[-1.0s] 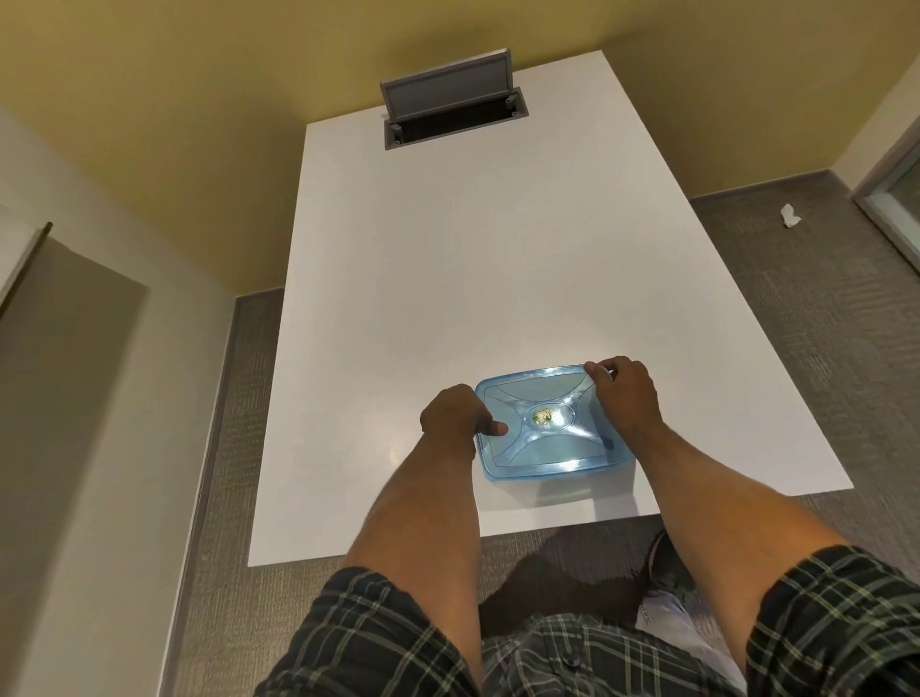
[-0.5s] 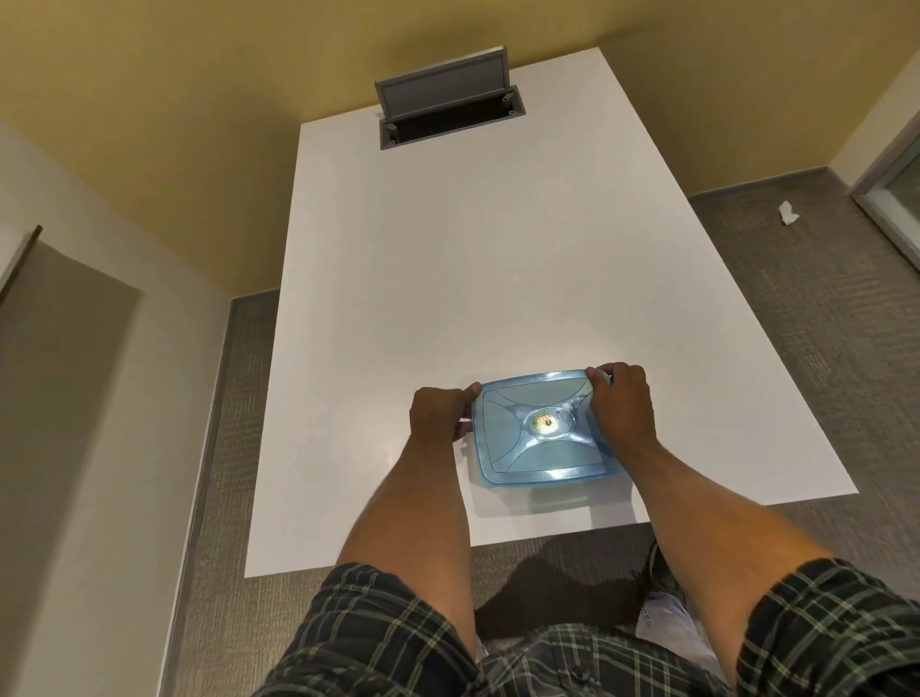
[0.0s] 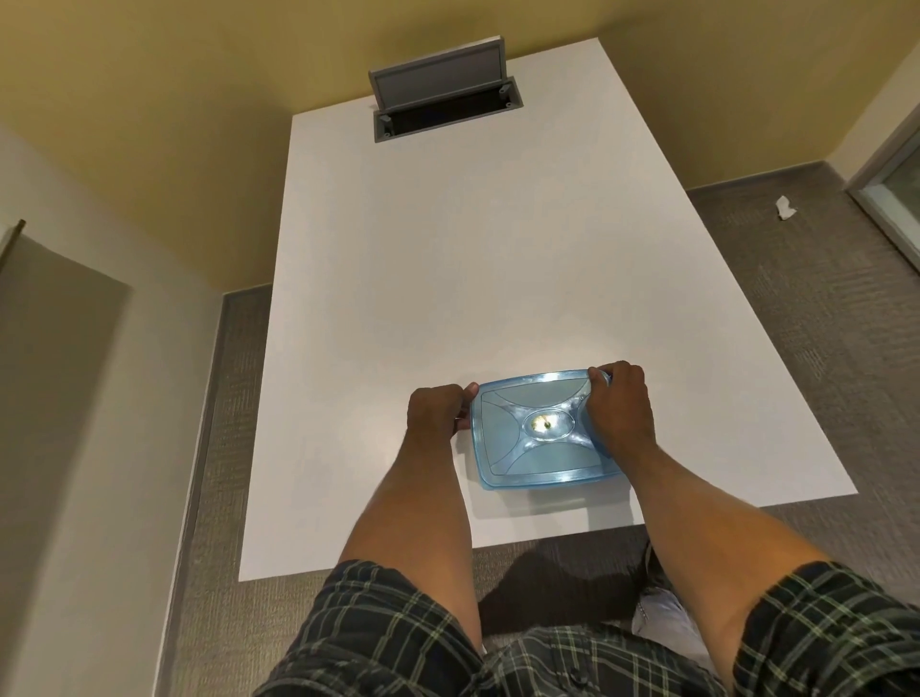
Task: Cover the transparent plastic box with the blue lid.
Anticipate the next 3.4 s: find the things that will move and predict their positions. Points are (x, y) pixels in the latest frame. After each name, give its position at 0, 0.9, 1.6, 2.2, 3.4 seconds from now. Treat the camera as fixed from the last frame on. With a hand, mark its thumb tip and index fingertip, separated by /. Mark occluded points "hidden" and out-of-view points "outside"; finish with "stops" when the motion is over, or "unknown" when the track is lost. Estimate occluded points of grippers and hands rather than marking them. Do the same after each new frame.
left hand: (475, 389)/(469, 399) (503, 459)/(479, 385) (492, 496)/(472, 383) (494, 491)/(473, 402) (479, 392)/(463, 408)
right hand: (598, 373)/(597, 375) (604, 381)/(597, 372) (596, 374)/(589, 374) (590, 374)/(622, 387) (616, 482)/(630, 459)

